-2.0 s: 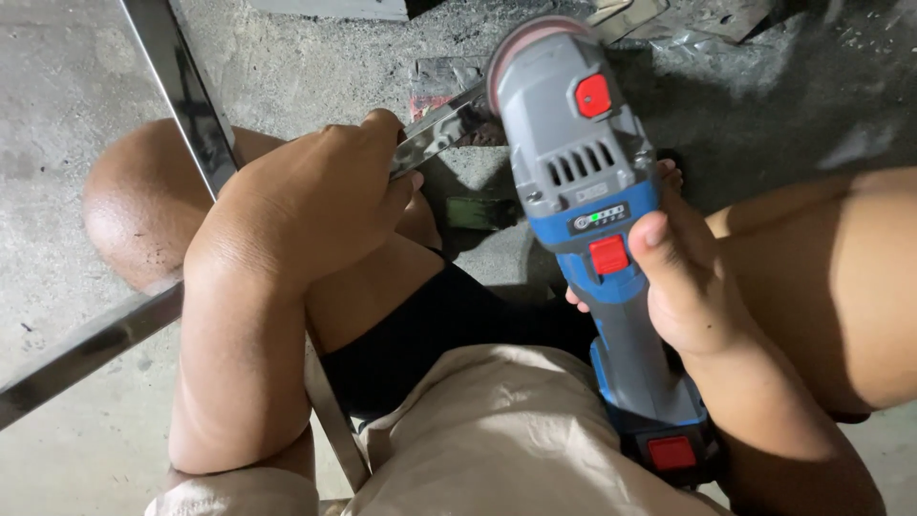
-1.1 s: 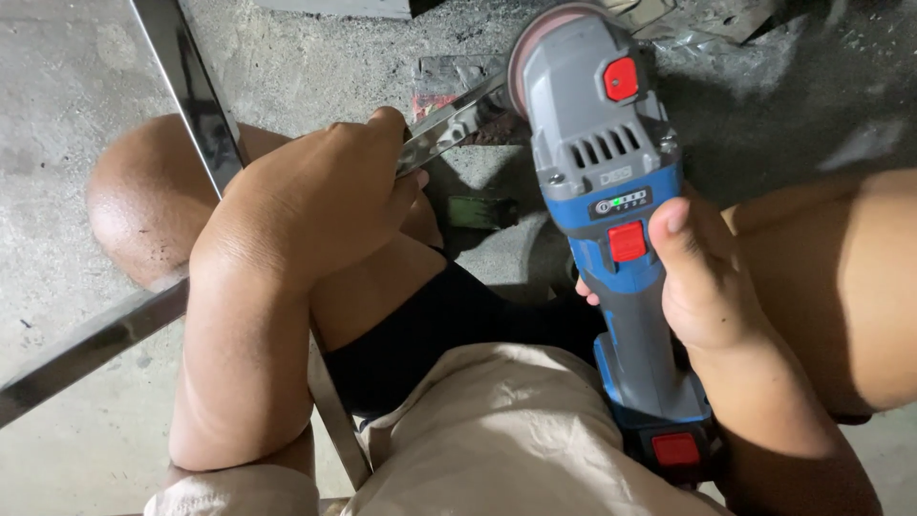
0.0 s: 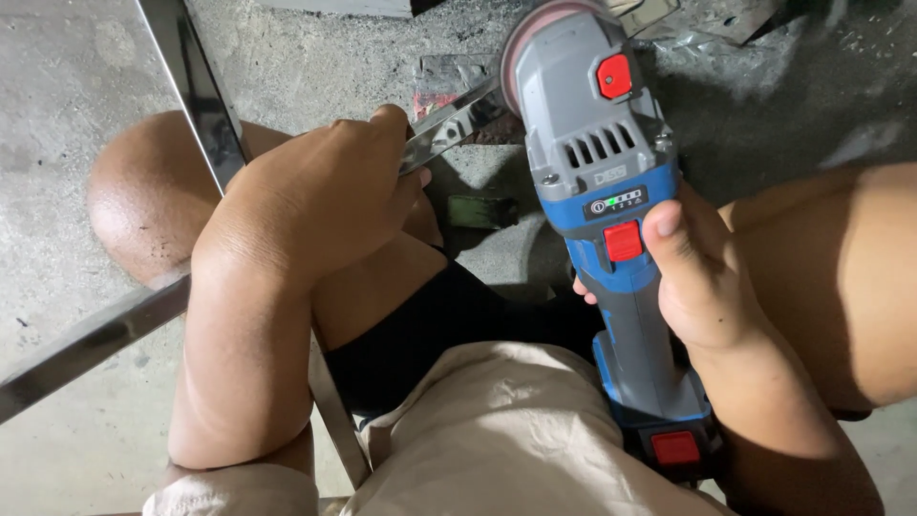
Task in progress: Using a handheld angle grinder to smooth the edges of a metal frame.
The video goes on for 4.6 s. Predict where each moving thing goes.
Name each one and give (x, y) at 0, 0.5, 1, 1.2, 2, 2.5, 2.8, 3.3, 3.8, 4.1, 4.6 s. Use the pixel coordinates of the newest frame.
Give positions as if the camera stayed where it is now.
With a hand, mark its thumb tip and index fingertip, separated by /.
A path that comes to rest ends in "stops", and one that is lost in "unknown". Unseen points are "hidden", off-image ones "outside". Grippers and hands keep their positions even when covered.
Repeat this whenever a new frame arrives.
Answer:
blue and gray angle grinder: (612, 208) (604, 212) (594, 222) (621, 205) (598, 211) (613, 199) (579, 226) (604, 212) (598, 219) (592, 221) (626, 192)
right hand: (662, 215)/(591, 184) (658, 219)/(591, 192) (647, 231)/(588, 180) (672, 212)/(593, 208) (648, 220)/(591, 170) (658, 211)/(599, 184) (629, 240)/(575, 193) (648, 224)/(591, 181) (647, 229)/(589, 185) (638, 234)/(584, 186) (679, 197)/(594, 202)

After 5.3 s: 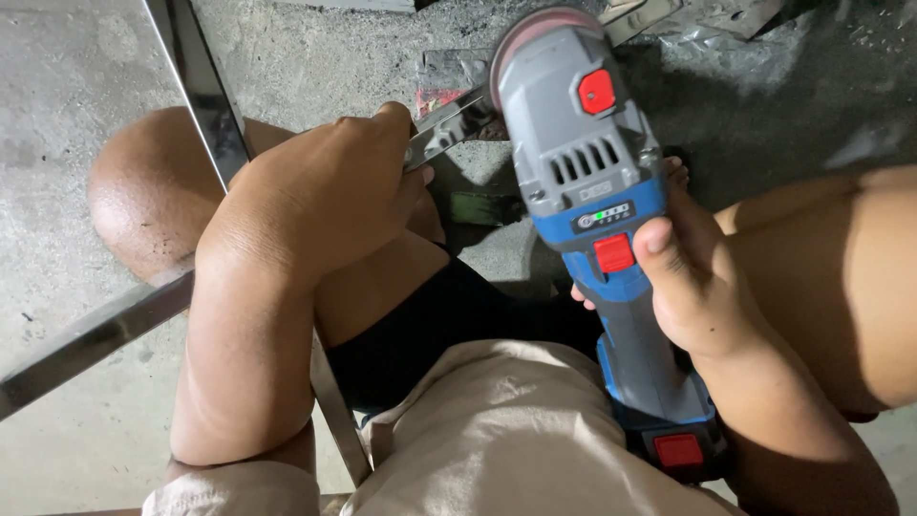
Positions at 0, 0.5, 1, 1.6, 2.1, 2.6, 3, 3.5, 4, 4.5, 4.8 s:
blue and gray angle grinder: (600, 219) (584, 237) (594, 231) (586, 236) (598, 226) (608, 218) (594, 226) (588, 246) (600, 237) (610, 230) (588, 242)
right hand: (652, 233)/(598, 180) (635, 256)/(579, 203) (644, 247)/(588, 204) (635, 249)/(578, 195) (650, 240)/(589, 200) (660, 229)/(599, 185) (647, 237)/(585, 194) (636, 260)/(586, 217) (651, 249)/(592, 208) (664, 239)/(601, 203) (636, 255)/(583, 215)

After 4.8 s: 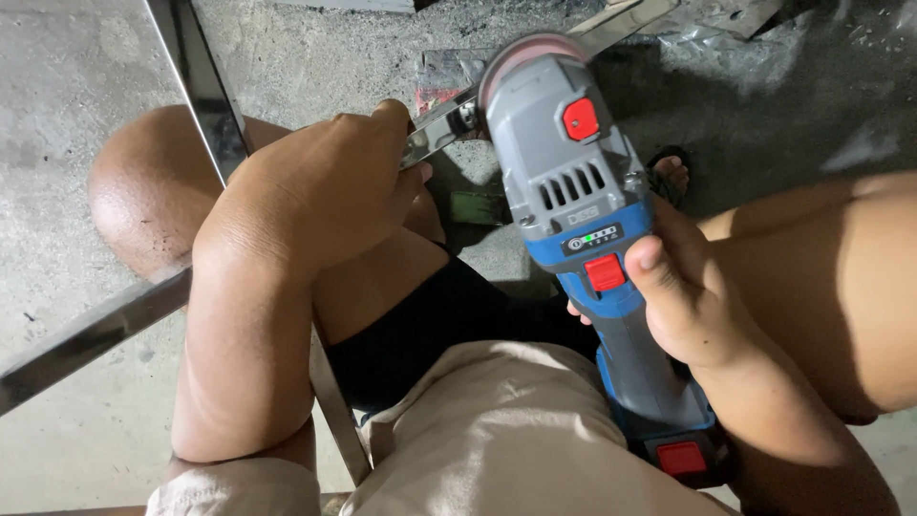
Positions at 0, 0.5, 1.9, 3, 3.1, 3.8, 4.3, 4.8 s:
blue and gray angle grinder: (590, 239) (609, 223) (611, 228) (595, 232) (605, 224) (717, 208) (770, 213) (690, 195)
right hand: (639, 253)/(585, 212) (662, 236)/(604, 187) (630, 249)/(584, 204) (632, 242)/(565, 214) (645, 232)/(581, 190) (798, 201)/(695, 129) outside/(717, 141) (648, 266)/(634, 207)

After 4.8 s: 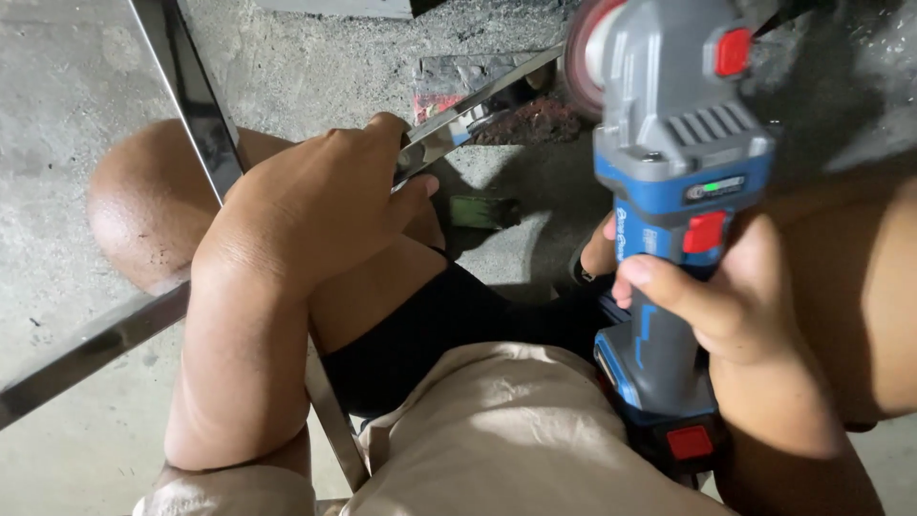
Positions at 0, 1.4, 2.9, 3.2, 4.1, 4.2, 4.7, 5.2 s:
blue and gray angle grinder: (681, 204) (629, 206) (627, 205) (607, 221) (606, 216) (594, 222) (618, 203) (621, 200)
right hand: (640, 273)/(627, 214) (600, 278)/(608, 206) (596, 275)/(618, 207) (582, 289)/(601, 181) (580, 285)/(598, 190) (574, 286)/(592, 186) (589, 277)/(614, 202) (592, 271)/(611, 202)

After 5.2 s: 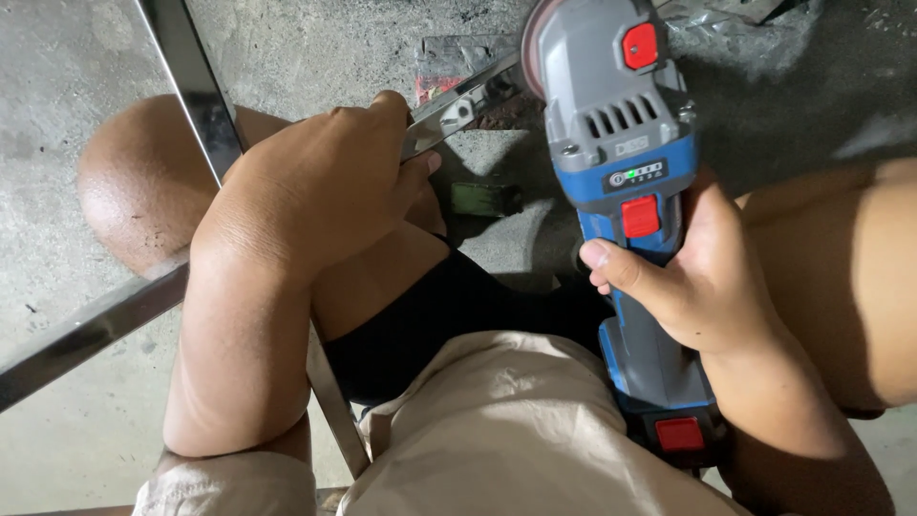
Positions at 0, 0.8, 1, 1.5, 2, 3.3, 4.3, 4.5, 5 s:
blue and gray angle grinder: (628, 183) (629, 186) (613, 197) (648, 180) (625, 188) (622, 193) (621, 197) (629, 188) (620, 193)
right hand: (597, 256)/(617, 186) (598, 260)/(620, 191) (588, 270)/(604, 158) (614, 254)/(631, 176) (598, 262)/(613, 185) (593, 267)/(606, 174) (595, 274)/(609, 174) (601, 264)/(620, 192) (595, 266)/(608, 177)

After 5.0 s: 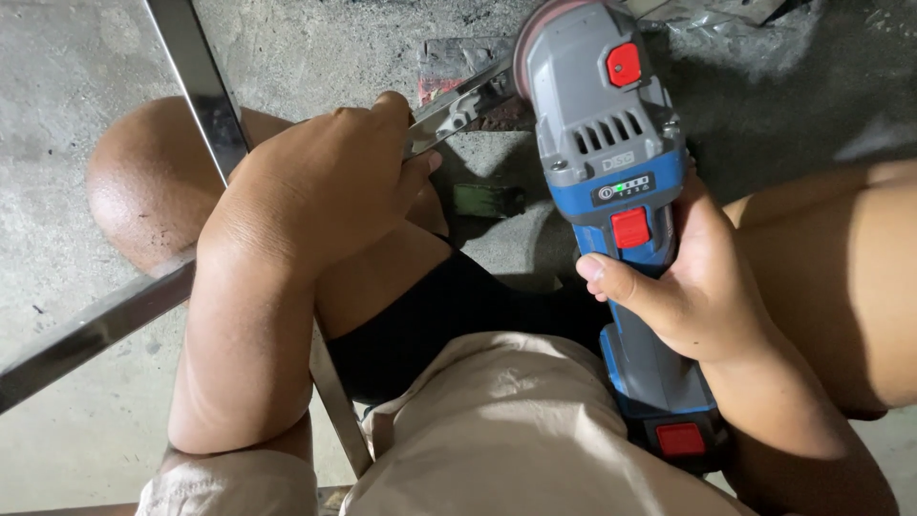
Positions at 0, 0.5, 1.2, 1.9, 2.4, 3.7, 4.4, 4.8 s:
blue and gray angle grinder: (619, 195) (618, 194) (606, 193) (771, 187) (702, 198) (645, 185) (642, 187) (634, 195)
right hand: (595, 267)/(608, 179) (593, 271)/(608, 174) (585, 269)/(601, 167) (893, 180)/(708, 142) (779, 178)/(637, 154) (692, 176)/(604, 181) (689, 178)/(603, 186) (683, 189)/(597, 178)

